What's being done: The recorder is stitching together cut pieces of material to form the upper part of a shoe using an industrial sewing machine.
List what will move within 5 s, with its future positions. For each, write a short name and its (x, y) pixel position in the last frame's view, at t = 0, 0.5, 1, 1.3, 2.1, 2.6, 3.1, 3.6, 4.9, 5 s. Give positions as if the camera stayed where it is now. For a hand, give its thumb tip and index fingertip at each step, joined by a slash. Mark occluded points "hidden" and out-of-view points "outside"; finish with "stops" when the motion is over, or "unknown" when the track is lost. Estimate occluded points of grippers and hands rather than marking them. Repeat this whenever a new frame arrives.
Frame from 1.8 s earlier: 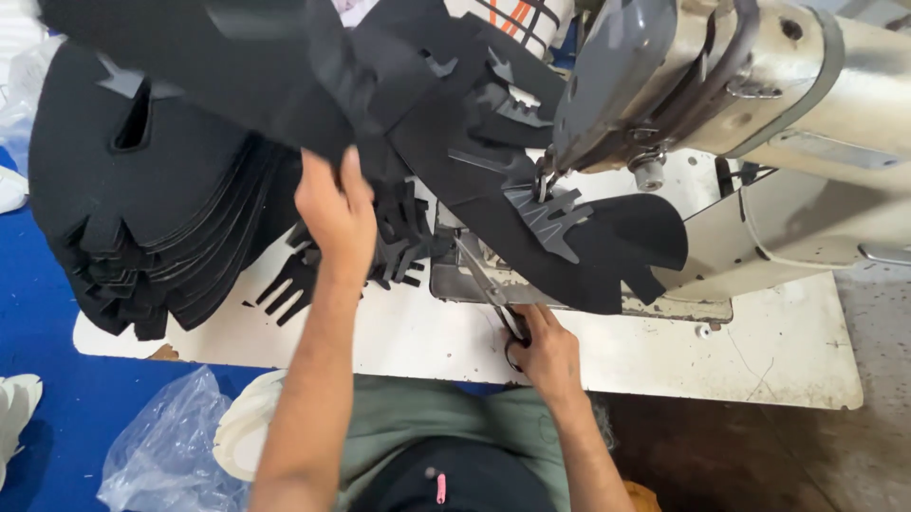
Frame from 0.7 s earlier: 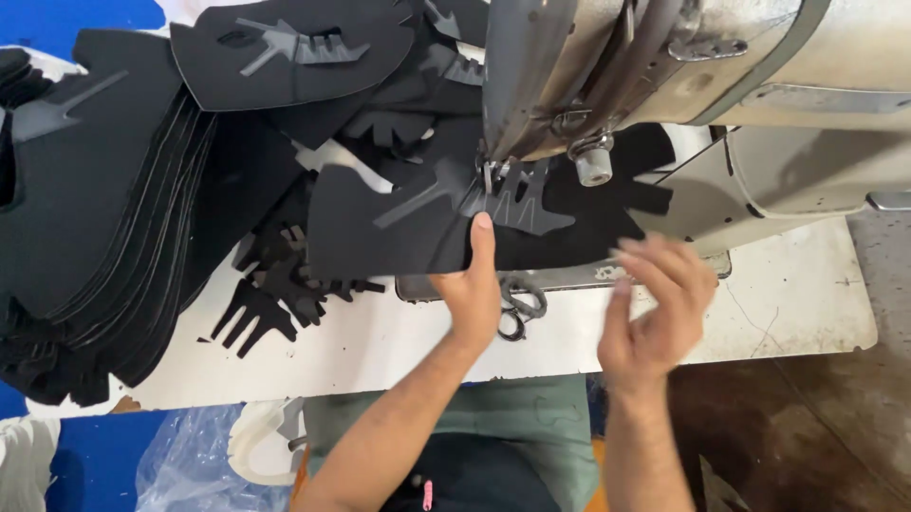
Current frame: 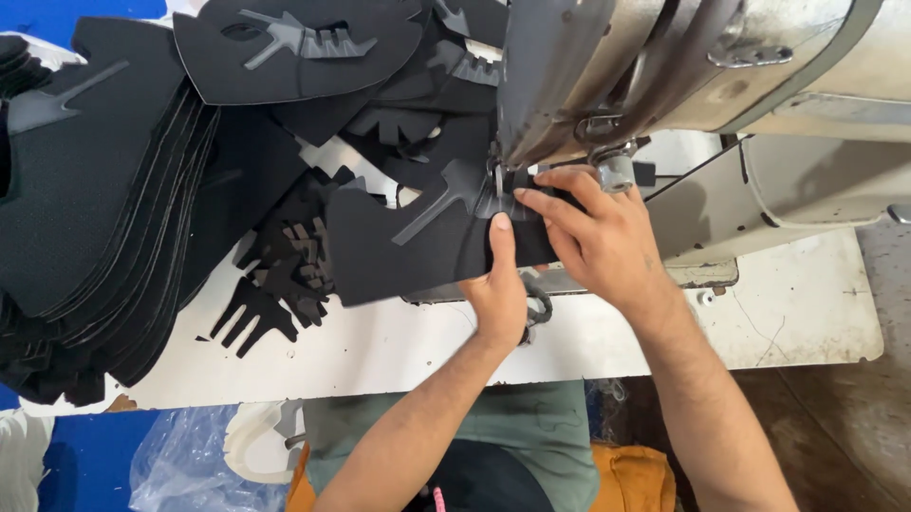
black shoe upper with grey overlay: (477, 213) (494, 187) (499, 217) (480, 229) (506, 247) stops
left hand: (500, 222)/(509, 218) (488, 196)/(470, 169) (480, 198)/(467, 137) (483, 189)/(510, 129) (510, 224)/(506, 204) (497, 218)/(503, 204) (504, 223)/(507, 204) (496, 226)/(505, 209) stops
right hand: (550, 222)/(521, 197) (509, 255)/(512, 200) (512, 258)/(507, 201) (490, 276)/(501, 204) (559, 236)/(535, 208) (573, 253)/(534, 209) stops

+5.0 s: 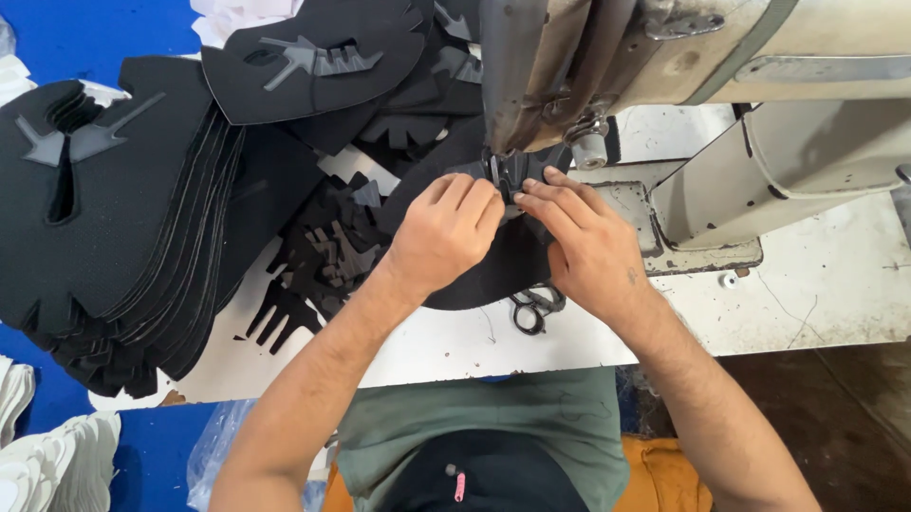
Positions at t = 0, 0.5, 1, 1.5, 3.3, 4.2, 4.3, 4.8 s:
black shoe upper with grey overlay: (501, 230) (492, 227) (491, 240) (475, 233) (504, 209) (504, 209) (504, 209) (499, 179)
left hand: (491, 213)/(490, 201) (488, 209)/(482, 209) (482, 198)/(461, 178) (477, 180)/(467, 154) (458, 288)/(449, 264) (445, 282)/(453, 277) (411, 250)/(444, 258) (479, 190)/(470, 179)
right hand: (567, 236)/(522, 198) (561, 239)/(517, 199) (569, 225)/(508, 198) (560, 241)/(500, 196) (311, 30)/outside (601, 341)/(603, 302) (619, 328)/(627, 286) (610, 215)/(628, 153)

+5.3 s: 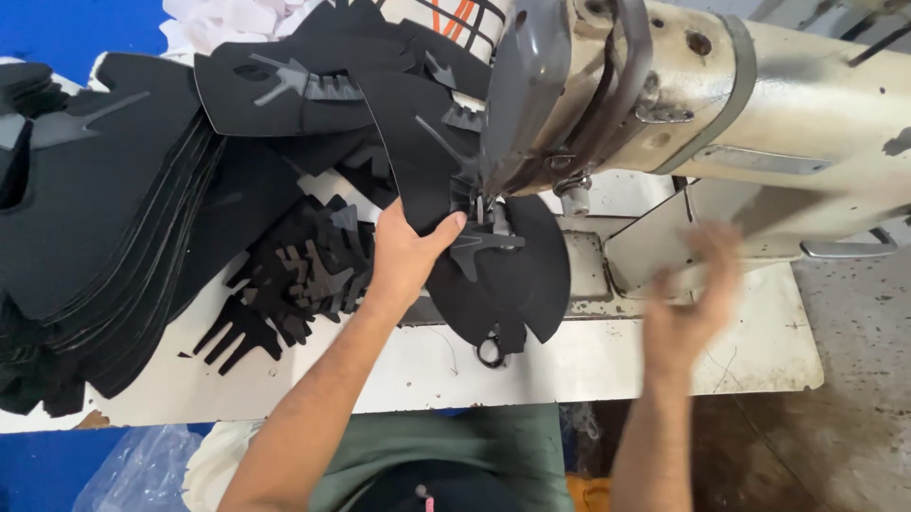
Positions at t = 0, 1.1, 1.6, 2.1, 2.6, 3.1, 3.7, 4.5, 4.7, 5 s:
black shoe upper with grey overlay: (470, 216) (464, 217) (459, 214) (457, 216) (459, 218) (450, 237) (443, 228) (457, 200) (462, 222) (457, 244)
left hand: (459, 218)/(448, 201) (458, 211)/(447, 197) (460, 235)/(444, 219) (459, 237)/(447, 224) (463, 236)/(451, 233) (478, 246)/(475, 237) (463, 243)/(466, 237) (452, 226)/(444, 201) (454, 221)/(451, 203) (453, 211)/(461, 175)
right hand: (670, 258)/(682, 232) (735, 287)/(793, 246) (757, 280)/(819, 230) (732, 290)/(786, 251) (730, 291)/(791, 247) (529, 247)/(515, 218) (516, 246)/(498, 219) (489, 271)/(486, 226) (494, 270)/(483, 227) (492, 272)/(479, 225)

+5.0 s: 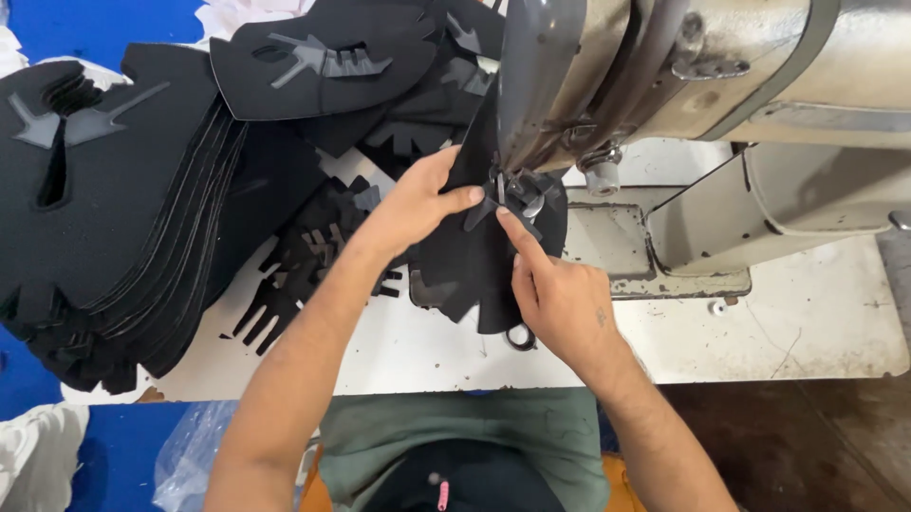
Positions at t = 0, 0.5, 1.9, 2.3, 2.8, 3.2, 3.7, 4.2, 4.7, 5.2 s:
black shoe upper with grey overlay: (487, 228) (483, 228) (511, 243) (509, 245) (513, 245) (513, 247) (512, 247) (511, 249) (495, 244) (482, 238)
left hand: (479, 195)/(488, 154) (493, 190)/(518, 159) (505, 220)/(506, 210) (508, 230)/(502, 221) (494, 231)/(504, 207) (505, 229)/(505, 217) (498, 238)/(507, 222) (499, 241)/(508, 222) (458, 228)/(493, 216) (463, 186)/(471, 168)
right hand: (520, 260)/(504, 210) (505, 274)/(499, 223) (561, 248)/(520, 213) (570, 241)/(547, 208) (563, 243)/(542, 215) (563, 241)/(542, 216) (564, 241)/(541, 214) (565, 243)/(540, 216) (560, 241)/(541, 213) (554, 252)/(502, 216)

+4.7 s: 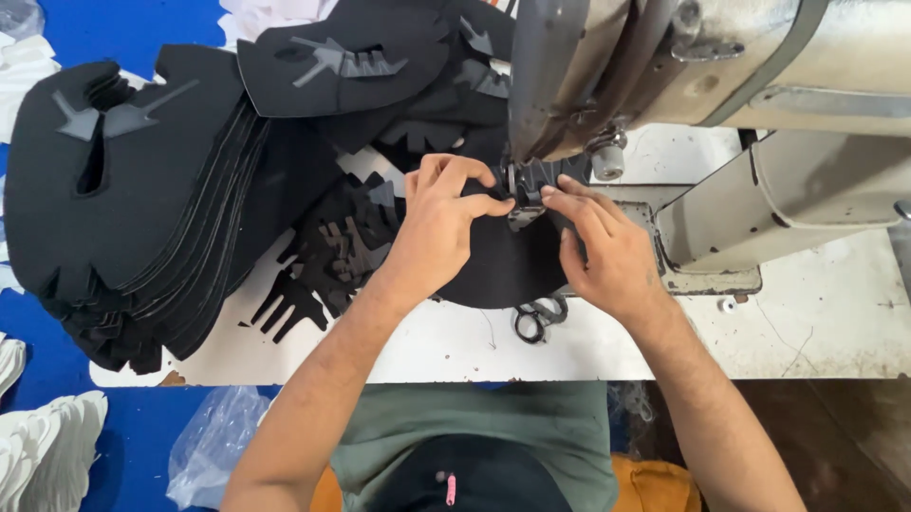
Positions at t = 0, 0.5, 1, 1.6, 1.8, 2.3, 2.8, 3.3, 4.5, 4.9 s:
black shoe upper with grey overlay: (505, 230) (493, 224) (493, 228) (492, 225) (490, 220) (506, 214) (513, 193) (518, 193) (511, 183) (498, 178)
left hand: (469, 214)/(504, 203) (475, 173)/(482, 154) (497, 179)/(490, 156) (498, 173)/(493, 149) (497, 171)/(495, 147) (502, 181)/(488, 139) (486, 181)/(480, 154) (491, 186)/(476, 151) (490, 182)/(465, 161) (483, 188)/(480, 166)
right hand: (570, 228)/(551, 199) (564, 239)/(512, 201) (562, 238)/(512, 201) (565, 241)/(513, 196) (563, 241)/(513, 196) (569, 339)/(574, 282) (563, 259)/(590, 207) (555, 264)/(584, 209) (560, 251)/(587, 198) (588, 224)/(607, 184)

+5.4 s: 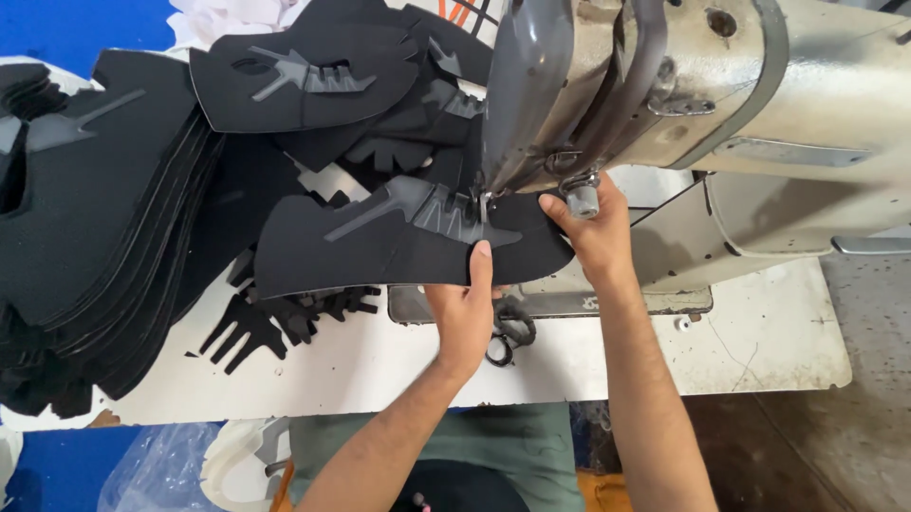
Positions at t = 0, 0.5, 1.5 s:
black shoe upper with grey overlay: (434, 228) (455, 199) (494, 204)
left hand: (484, 246)/(492, 246) (472, 218)/(477, 237) (473, 211)/(474, 192)
right hand: (542, 201)/(556, 174) (555, 220)/(575, 189) (525, 270)/(540, 243)

